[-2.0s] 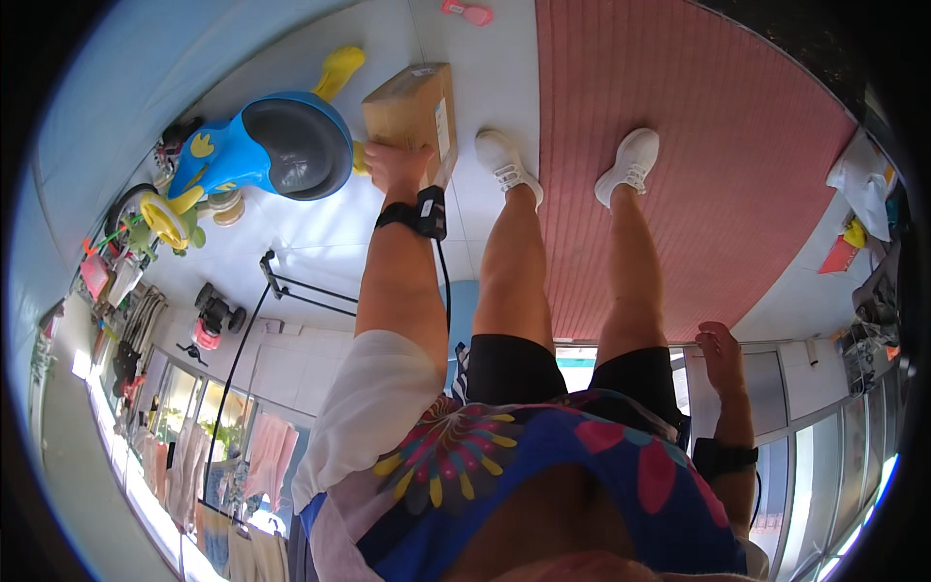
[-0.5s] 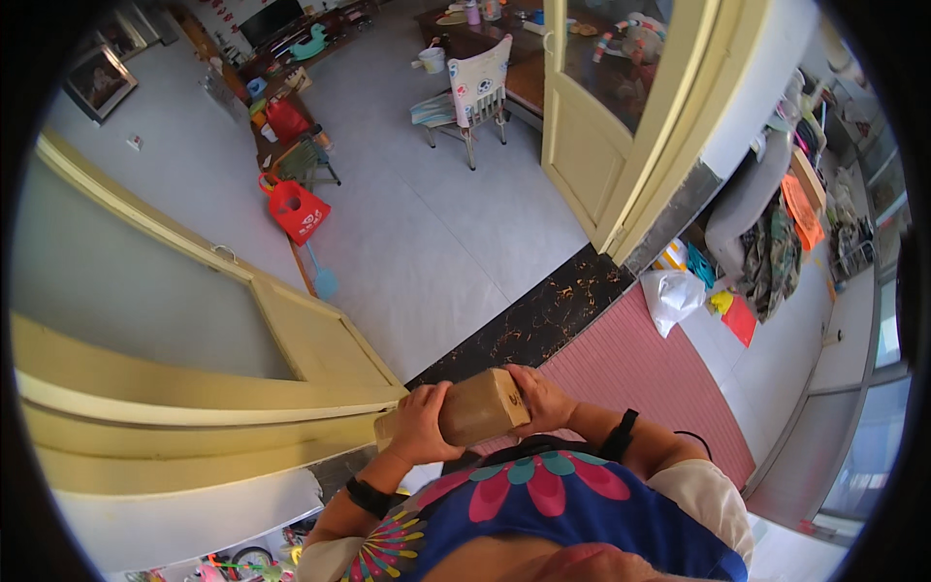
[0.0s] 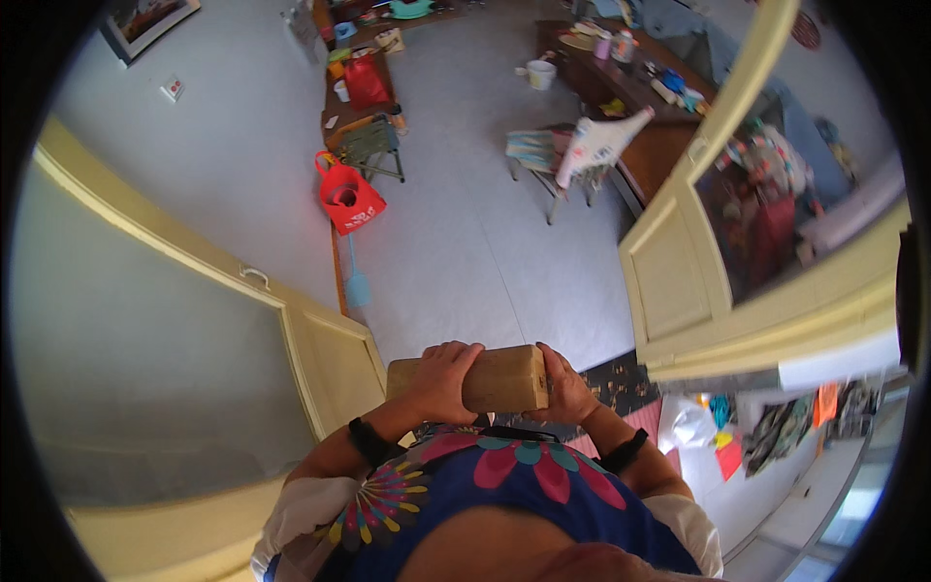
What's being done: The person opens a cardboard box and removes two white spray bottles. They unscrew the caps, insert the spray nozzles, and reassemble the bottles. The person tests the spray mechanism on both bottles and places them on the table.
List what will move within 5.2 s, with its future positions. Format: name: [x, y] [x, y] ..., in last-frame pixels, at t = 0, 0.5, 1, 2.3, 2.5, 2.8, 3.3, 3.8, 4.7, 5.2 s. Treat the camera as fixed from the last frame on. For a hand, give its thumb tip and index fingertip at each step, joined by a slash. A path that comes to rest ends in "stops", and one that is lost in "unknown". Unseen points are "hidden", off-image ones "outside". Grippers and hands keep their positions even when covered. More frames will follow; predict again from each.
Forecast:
brown cardboard box: [473, 381] [444, 186] hidden [499, 8] [508, 5] [526, 6] [551, 9] stops
left hand: [473, 407]/[481, 344] [432, 211]/[436, 168] unknown
right hand: [527, 413]/[540, 341] [586, 189]/[590, 191] outside [544, 14]/[544, 15] [541, 45]/[540, 50] [542, 59]/[541, 66] [546, 21]/[550, 27] [544, 16]/[552, 26] [546, 14]/[558, 11] [548, 15]/[560, 12]

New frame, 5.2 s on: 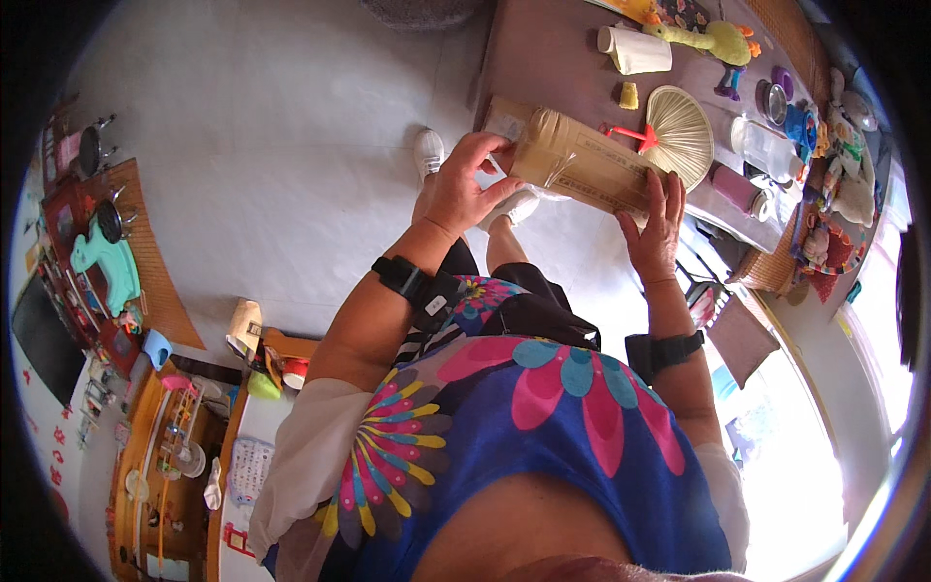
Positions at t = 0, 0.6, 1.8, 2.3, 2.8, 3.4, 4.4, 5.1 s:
brown cardboard box: [575, 160] [571, 155] [582, 156] [584, 162] [584, 159] [580, 123] [560, 114] [563, 152]
left hand: [521, 181]/[507, 139] [499, 149]/[494, 122] [535, 151]/[550, 133] [542, 151]/[544, 147] [535, 178]/[537, 176] [489, 223]/[489, 218] [485, 196]/[473, 194] [431, 149]/[420, 126]
right hand: [620, 212]/[650, 171] [627, 216]/[657, 173] [587, 194]/[628, 157] [592, 196]/[633, 159] [595, 196]/[637, 161] [615, 164]/[658, 118] [586, 146]/[606, 73] [560, 187]/[601, 116]

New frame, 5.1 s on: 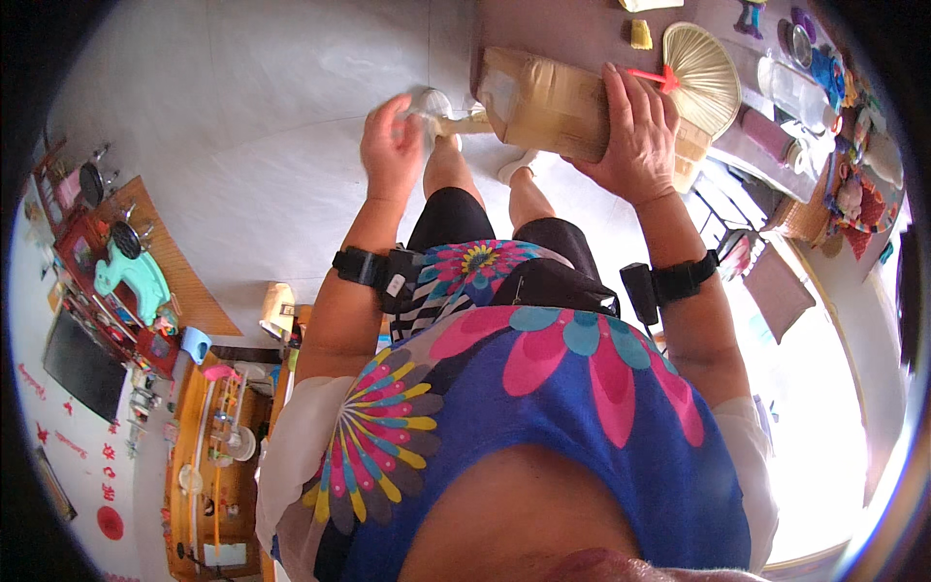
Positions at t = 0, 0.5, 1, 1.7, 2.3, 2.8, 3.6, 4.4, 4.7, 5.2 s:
brown cardboard box: [567, 108] [608, 126] [610, 120] [606, 111] [631, 117] [609, 113] [603, 106] [579, 82] [571, 66] [574, 74]
left hand: [422, 119]/[407, 97] [526, 133]/[546, 91] [566, 127]/[585, 65] [561, 143]/[627, 75] [585, 145]/[622, 67] [598, 113]/[616, 64] [583, 103]/[604, 50] [531, 68]/[595, 21] [486, 37]/[497, 22] [493, 42]/[490, 17]
right hand: [570, 146]/[605, 63] [636, 172]/[697, 147] [651, 167]/[667, 139] [619, 167]/[631, 134] [641, 159]/[650, 130] [636, 153]/[645, 122] [643, 142]/[647, 121] [604, 204]/[595, 191] [552, 237]/[543, 222] [570, 174]/[558, 162]

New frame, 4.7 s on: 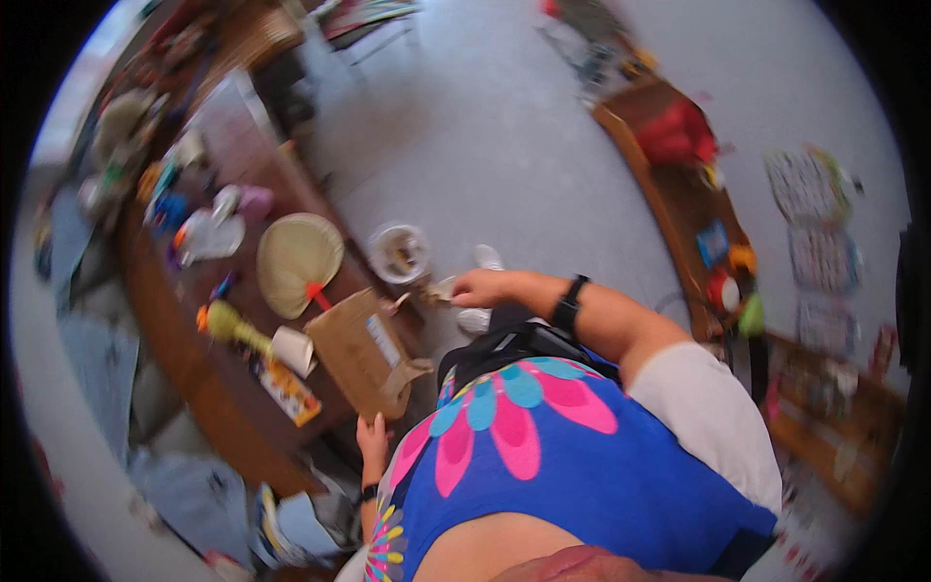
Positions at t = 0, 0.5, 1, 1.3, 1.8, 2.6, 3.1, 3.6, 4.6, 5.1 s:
brown cardboard box: [361, 354] [363, 352] [352, 344] [356, 352] [363, 354] [361, 332] [307, 158] [222, 96] [211, 112] [200, 113]
round gray plastic stand: hidden hidden hidden hidden [207, 178] [207, 178] [207, 178] [207, 178] [215, 182] [172, 172]
left hand: [379, 413]/[371, 405] [379, 411]/[371, 412] [354, 396]/[348, 400] [359, 392]/[350, 396] [387, 380]/[339, 384] [378, 362]/[330, 364] [320, 173]/[267, 183] [238, 99]/[206, 116] [232, 172]/[230, 182] [183, 169]/[183, 172]
right hand: [451, 304]/[453, 303] [396, 363]/[400, 357] [417, 306]/[415, 301] [438, 300]/[438, 298] [455, 284]/[451, 278] [500, 175]/[497, 179] [456, 46]/[455, 54] [366, 14]/[373, 20] [215, 87]/[192, 102] [204, 89]/[179, 105]

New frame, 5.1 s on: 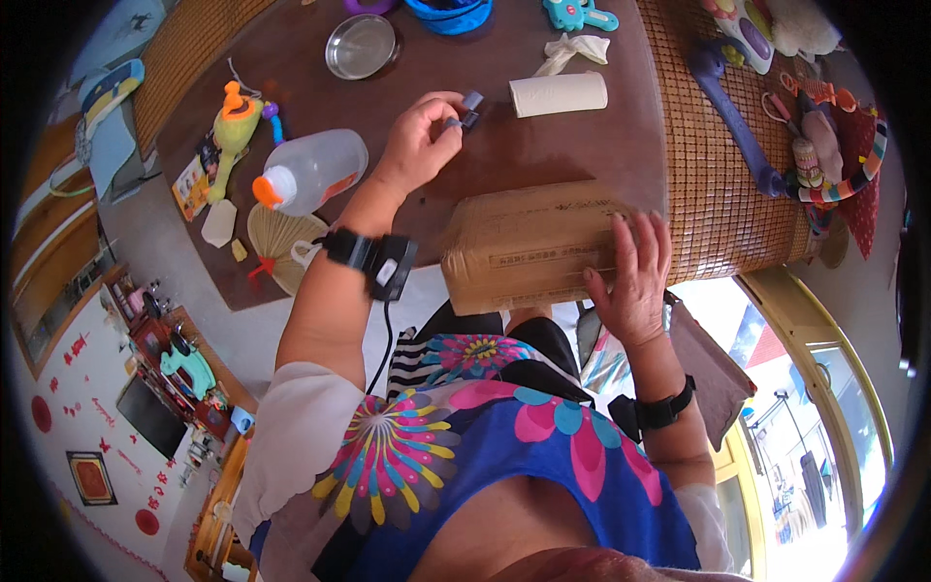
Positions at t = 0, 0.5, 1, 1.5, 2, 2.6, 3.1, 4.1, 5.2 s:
round gray plastic stand: [458, 115] [532, 341] [484, 317] [480, 316] [505, 316] [645, 302] [651, 299] [648, 299] [643, 298]
left hand: [459, 136]/[456, 130] [479, 311]/[482, 279] [483, 289]/[457, 226] [485, 282]/[459, 227] [481, 290]/[456, 227] [550, 292]/[584, 232] stops
right hand: [588, 274]/[615, 214] [529, 339]/[529, 302] [487, 311]/[489, 293] [483, 308]/[493, 294] [509, 307]/[522, 292] [643, 293]/[672, 268] [648, 289]/[682, 260] [637, 288]/[656, 257] [633, 289]/[650, 260]

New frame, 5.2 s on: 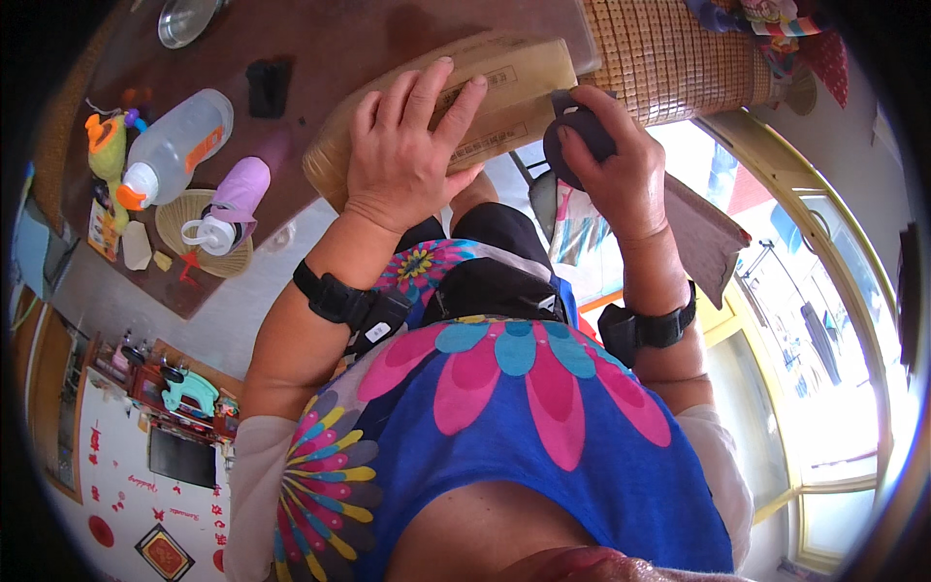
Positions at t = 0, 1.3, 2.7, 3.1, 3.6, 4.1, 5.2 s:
round gray plastic stand: [579, 141] [579, 143] [560, 174] [498, 166] [511, 154] [523, 158] [604, 127]
left hand: [467, 162]/[484, 82] [455, 166]/[469, 94] [438, 120]/[452, 64] [441, 118]/[451, 67] [434, 121]/[444, 69] [435, 122]/[445, 70] [468, 114]/[450, 67]
right hand: [565, 136]/[577, 95] [562, 133]/[578, 92] [538, 163]/[539, 114] [489, 157]/[498, 119] [502, 144]/[508, 109] [516, 139]/[518, 101] [594, 101]/[577, 84]

